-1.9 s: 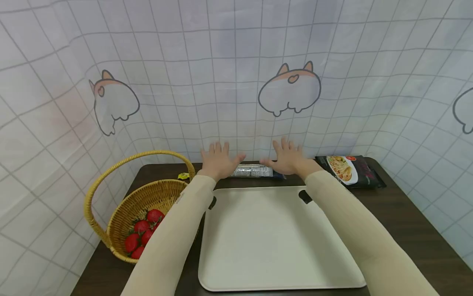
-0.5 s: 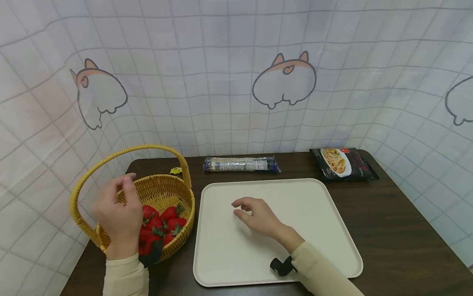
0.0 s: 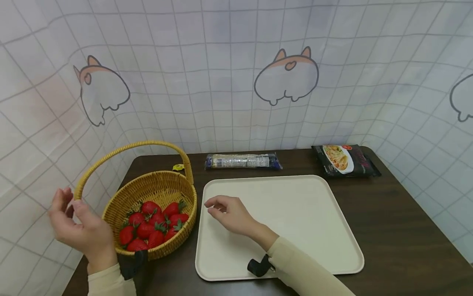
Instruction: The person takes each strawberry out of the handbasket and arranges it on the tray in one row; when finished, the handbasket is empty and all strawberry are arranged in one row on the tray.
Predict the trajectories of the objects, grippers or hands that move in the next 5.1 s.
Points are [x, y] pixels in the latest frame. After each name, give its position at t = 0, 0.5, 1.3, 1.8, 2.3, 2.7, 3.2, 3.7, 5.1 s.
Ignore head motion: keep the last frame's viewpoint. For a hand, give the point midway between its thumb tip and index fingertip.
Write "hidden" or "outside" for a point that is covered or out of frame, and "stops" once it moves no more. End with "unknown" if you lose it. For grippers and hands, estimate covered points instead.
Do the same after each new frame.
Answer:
yellow wicker basket: [149, 214] [152, 212] [154, 210] stops
red strawberry: [156, 239] [156, 239] [156, 239] [156, 239] [159, 235] [159, 235] [158, 233] [161, 218] [230, 203]
left hand: [76, 191] [107, 197] [119, 202] stops
right hand: [208, 205] [192, 199] [160, 210] [158, 224] [161, 231] [162, 232] [158, 229] [159, 214] [225, 192]

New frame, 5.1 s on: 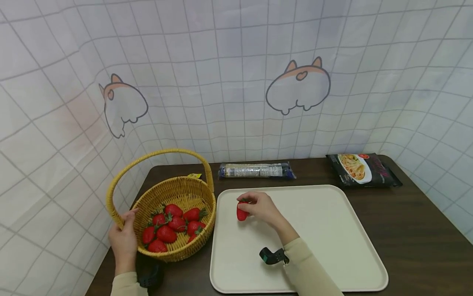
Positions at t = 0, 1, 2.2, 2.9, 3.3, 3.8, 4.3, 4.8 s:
red strawberry: [242, 212] [233, 217] [223, 217] [223, 222] stops
right hand: [238, 201] [231, 210] [228, 209] [209, 204] [186, 209] [184, 221] [185, 226] [186, 230]

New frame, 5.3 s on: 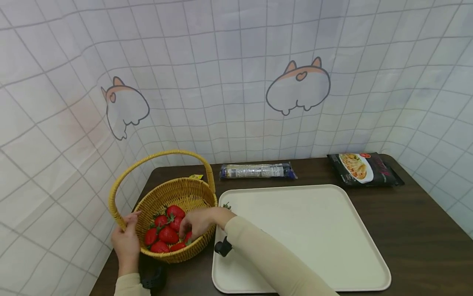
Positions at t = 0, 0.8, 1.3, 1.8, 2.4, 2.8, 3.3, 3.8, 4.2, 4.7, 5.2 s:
red strawberry: [189, 236] [188, 234] [186, 229] [192, 213] [211, 207] [223, 207] [234, 208] [240, 213] [241, 217] stops
right hand: [189, 235] [189, 235] [186, 227] [192, 208] [209, 202] [220, 201] [231, 202] [237, 206] [239, 210] stops

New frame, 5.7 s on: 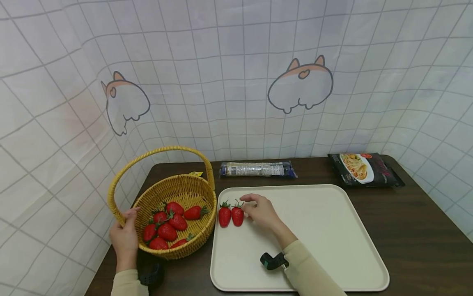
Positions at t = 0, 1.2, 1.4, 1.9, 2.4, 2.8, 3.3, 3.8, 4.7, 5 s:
red strawberry: [168, 232] [168, 232] [168, 232] [168, 232] [168, 232] [163, 232] [167, 239] [168, 242] [167, 232] [178, 223]
right hand: [240, 201] [187, 205] [178, 211] [168, 218] [166, 228] [164, 230] [167, 235] [169, 239] [167, 225] [177, 214]

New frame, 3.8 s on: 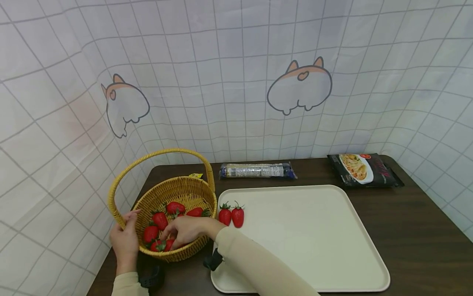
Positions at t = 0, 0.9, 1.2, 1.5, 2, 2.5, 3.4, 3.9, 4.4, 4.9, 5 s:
red strawberry: [169, 244] [168, 234] [179, 224] [194, 220] [209, 216] [230, 208] [258, 203] [258, 212] [254, 215] stops
right hand: [170, 241] [167, 227] [178, 216] [190, 204] [206, 206] [228, 200] [254, 196] [255, 204] [252, 208] stops

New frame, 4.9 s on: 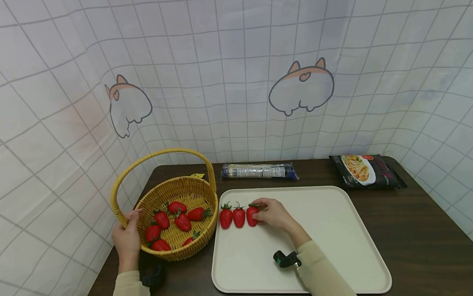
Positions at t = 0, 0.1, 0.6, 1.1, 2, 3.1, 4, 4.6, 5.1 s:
right hand: [250, 209] [250, 209] [250, 210] [256, 199] [206, 212] [183, 204] [180, 224] [180, 232] [174, 225]

